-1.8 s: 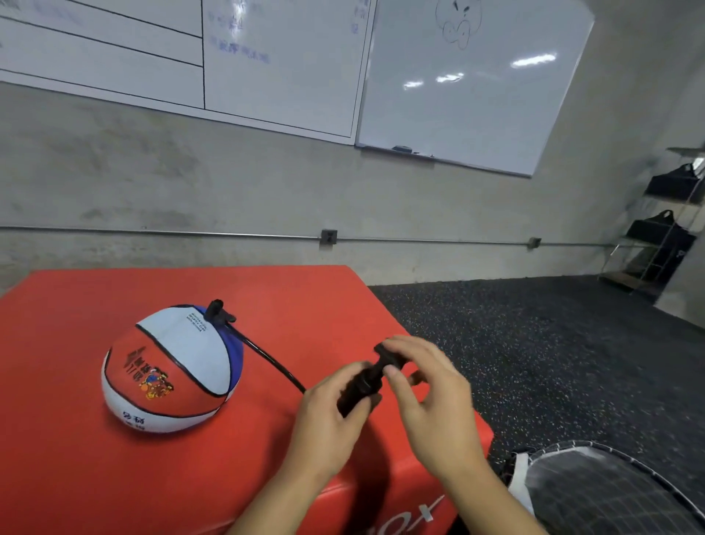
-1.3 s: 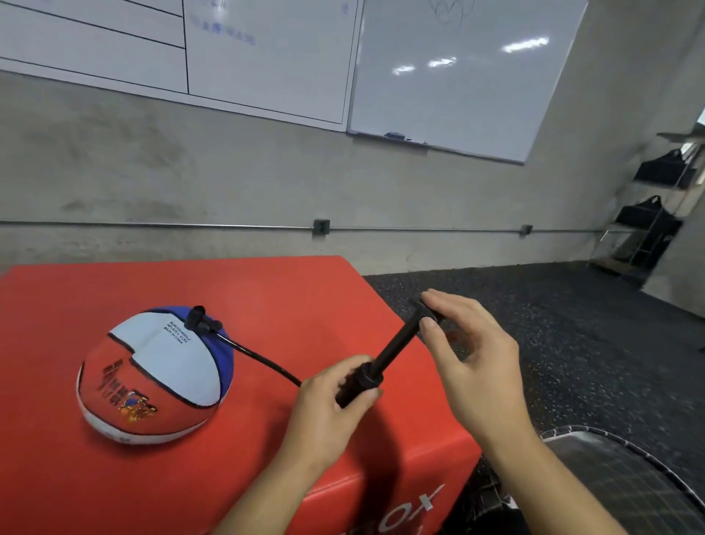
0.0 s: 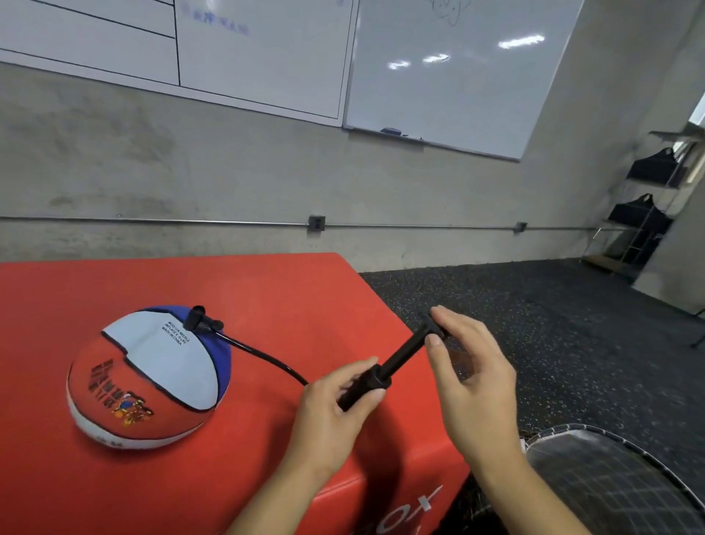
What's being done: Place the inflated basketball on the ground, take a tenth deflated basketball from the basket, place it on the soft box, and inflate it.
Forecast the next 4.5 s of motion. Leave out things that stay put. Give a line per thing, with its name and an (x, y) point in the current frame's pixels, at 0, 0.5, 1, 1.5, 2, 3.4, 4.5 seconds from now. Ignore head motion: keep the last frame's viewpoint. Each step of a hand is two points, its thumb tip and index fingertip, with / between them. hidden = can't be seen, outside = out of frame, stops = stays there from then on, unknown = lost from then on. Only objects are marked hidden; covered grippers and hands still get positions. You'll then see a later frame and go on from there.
right hand: (432, 339)/(429, 314) (399, 375)/(393, 350) (459, 323)/(454, 298) (393, 374)/(390, 347) (478, 319)/(475, 293) (475, 313)/(472, 287) (406, 378)/(399, 353)

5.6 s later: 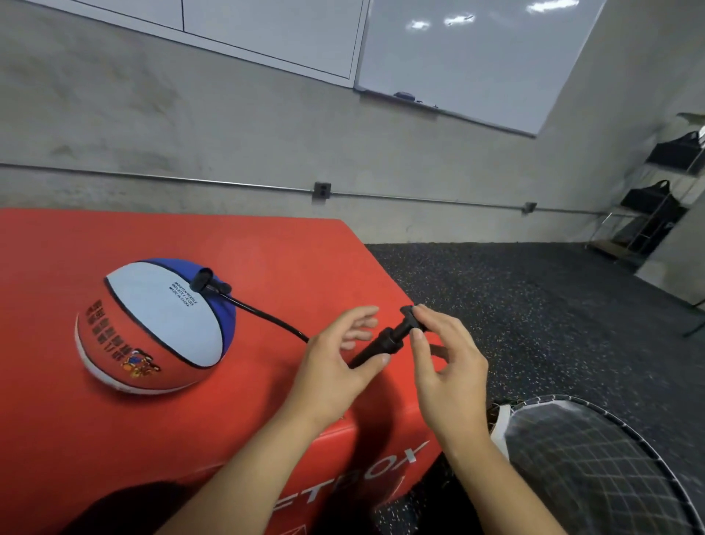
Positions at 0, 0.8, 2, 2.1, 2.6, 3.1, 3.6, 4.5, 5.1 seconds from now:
right hand: (418, 331)/(413, 309) (483, 280)/(481, 253) (424, 315)/(418, 292) (473, 284)/(471, 259) (431, 300)/(426, 275) (392, 336)/(387, 313) (480, 269)/(479, 241) (406, 339)/(400, 317) (461, 272)/(461, 249)

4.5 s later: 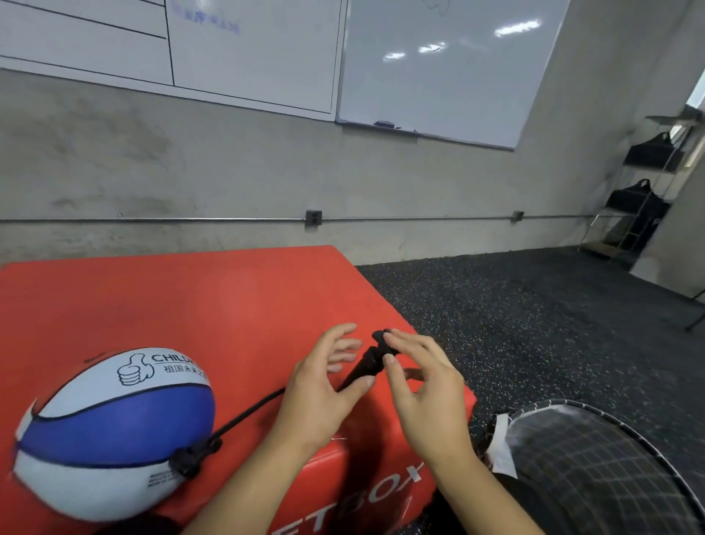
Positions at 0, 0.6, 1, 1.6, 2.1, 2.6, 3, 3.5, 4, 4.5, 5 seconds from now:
black hand pump with hose: (362, 370) (352, 366) (343, 360) (353, 361) (355, 358) (357, 362) (362, 365) (356, 361) (354, 365) (357, 362) (351, 358)
right hand: (390, 355)/(382, 335) (428, 290)/(425, 269) (382, 322)/(377, 303) (380, 343)/(370, 327) (418, 294)/(409, 274) (384, 347)/(375, 327) (405, 320)/(399, 297) (405, 312)/(399, 290) (374, 359)/(366, 336) (424, 291)/(420, 269) (384, 335)/(378, 315)

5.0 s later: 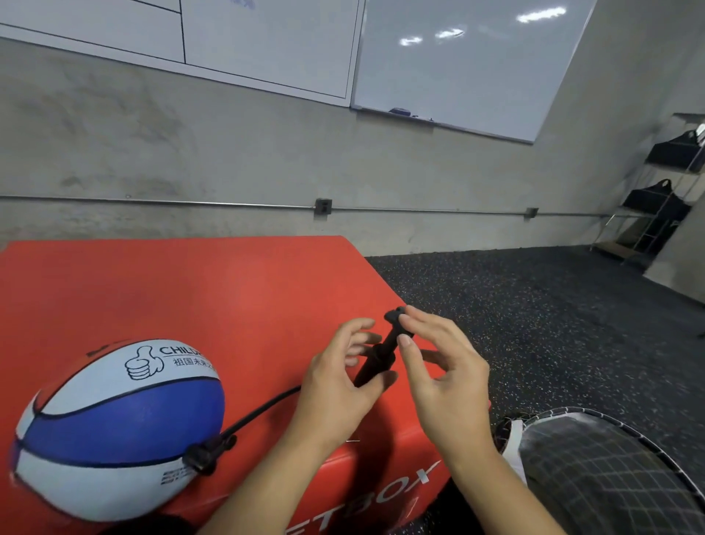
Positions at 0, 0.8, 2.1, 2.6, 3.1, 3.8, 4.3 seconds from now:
red, white and blue basketball: (118, 430) (118, 430) (118, 430) (118, 430) (147, 444) (163, 408) (153, 407)
black hand pump with hose: (373, 364) (374, 369) (346, 355) (312, 354) (241, 447) stops
left hand: (394, 375)/(374, 325) (382, 375)/(373, 334) (338, 358)/(320, 313) (305, 353)/(267, 307) (136, 449)/(123, 366) (137, 418)/(127, 346) (124, 412)/(112, 352)
right hand: (406, 338)/(401, 318) (456, 287)/(452, 263) (350, 361)/(351, 338) (311, 345)/(307, 333) (228, 378)/(227, 340) (189, 409)/(206, 334) (174, 397)/(185, 338)

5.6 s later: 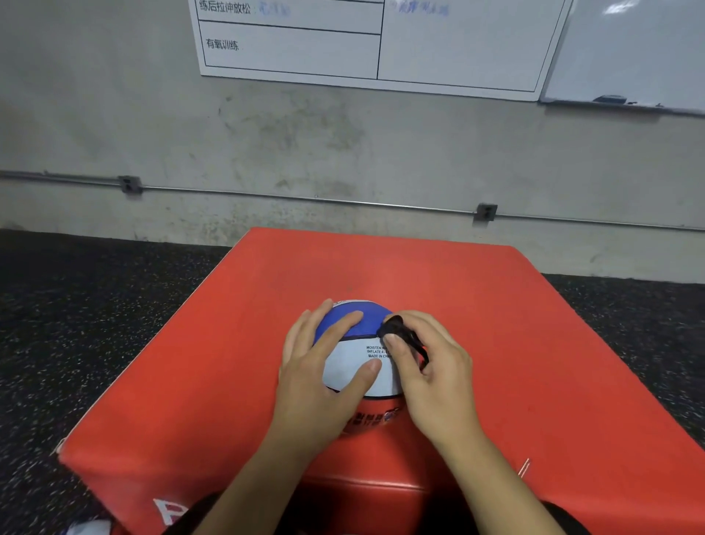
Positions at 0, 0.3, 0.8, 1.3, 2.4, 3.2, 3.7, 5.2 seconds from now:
red, white and blue basketball: (352, 364) (357, 367) (338, 357) (310, 327) hidden outside outside outside
black hand pump with hose: (414, 344) (439, 323) (421, 302) (370, 363) stops
left hand: (375, 362)/(359, 313) (373, 363)/(356, 313) (365, 385)/(333, 307) (331, 342)/(291, 276) unknown
right hand: (392, 333)/(386, 324) (418, 311)/(406, 308) (409, 305)/(411, 280) (365, 301)/(374, 274) unknown

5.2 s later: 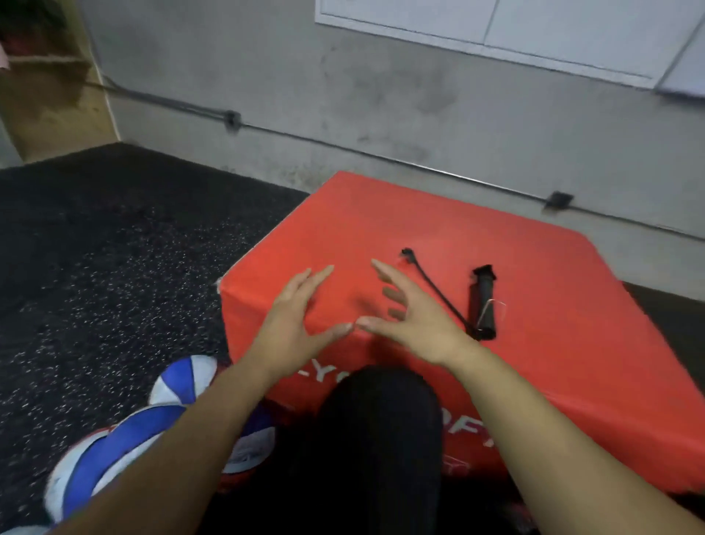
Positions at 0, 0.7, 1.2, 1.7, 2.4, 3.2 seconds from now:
black hand pump with hose: (483, 303) (497, 297) (483, 300) (513, 313) (637, 340) (663, 333)
left hand: (347, 327)/(329, 268) (472, 310)/(463, 274) (458, 305)/(468, 271) (495, 323)/(508, 284) (648, 348)/(632, 316) (667, 346)/(648, 316)
right hand: (355, 325)/(367, 263) (493, 305)/(493, 285) (485, 303)/(480, 286) (515, 314)/(505, 298) (648, 350)/(637, 329) (662, 347)/(668, 327)

